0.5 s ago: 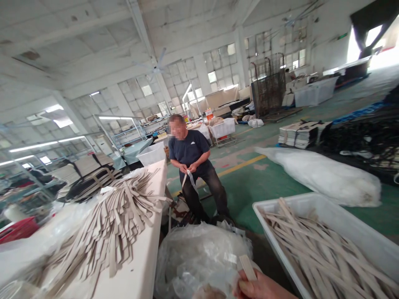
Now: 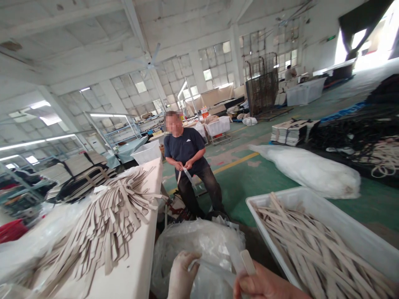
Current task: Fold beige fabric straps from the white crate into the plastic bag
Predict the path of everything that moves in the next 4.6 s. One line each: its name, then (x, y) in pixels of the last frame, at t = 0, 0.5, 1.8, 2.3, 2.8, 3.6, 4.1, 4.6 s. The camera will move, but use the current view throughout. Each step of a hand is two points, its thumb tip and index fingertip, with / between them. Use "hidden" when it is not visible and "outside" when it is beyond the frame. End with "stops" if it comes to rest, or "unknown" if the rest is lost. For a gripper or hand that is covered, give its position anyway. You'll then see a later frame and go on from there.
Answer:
beige fabric strap: (249, 264) (229, 273) (223, 268) (224, 258) (235, 262) (237, 276) (239, 287) (240, 289)
clear plastic sleeve: (215, 271) (216, 275) (215, 274) (217, 273) (215, 283) (213, 257) (214, 257) (217, 257)
left hand: (198, 263)/(201, 255) (189, 254)/(212, 276) (221, 279)/(225, 279) (231, 298)/outside (208, 263)/(210, 267) (207, 240)/(210, 244) (210, 245)/(216, 246) (210, 246)/(217, 247)
right hand: (236, 281)/(234, 296) (223, 254)/(228, 283) (218, 260)/(208, 267) (213, 249)/(205, 257) (231, 279)/(224, 280) (240, 283)/outside (246, 297)/outside (248, 297)/outside

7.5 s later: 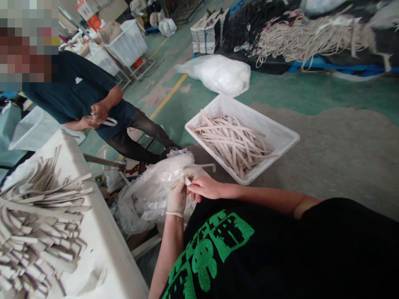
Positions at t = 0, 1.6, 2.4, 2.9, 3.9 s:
beige fabric strap: (190, 179) (195, 185) (187, 197) (202, 209) (228, 172)
clear plastic sleeve: (188, 177) (195, 183) (186, 196) (202, 209) (228, 172)
left hand: (184, 177)/(187, 176) (184, 180)/(201, 186) (148, 156)/(153, 151) (200, 181)/(202, 179) unknown
right hand: (188, 191)/(193, 199) (195, 176)/(186, 178) (210, 194)/(216, 202) (190, 176)/(199, 183) (225, 113)/(224, 124)

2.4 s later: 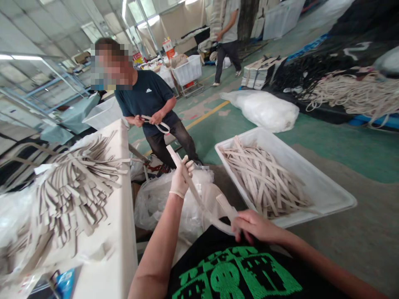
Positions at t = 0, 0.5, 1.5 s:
beige fabric strap: (206, 213) (218, 232) (263, 204)
clear plastic sleeve: (204, 211) (218, 232) (263, 204)
left hand: (181, 161)/(186, 158) (225, 202)/(225, 201) unknown
right hand: (231, 219)/(234, 232) (214, 194)/(221, 204) (277, 147)/(268, 156)

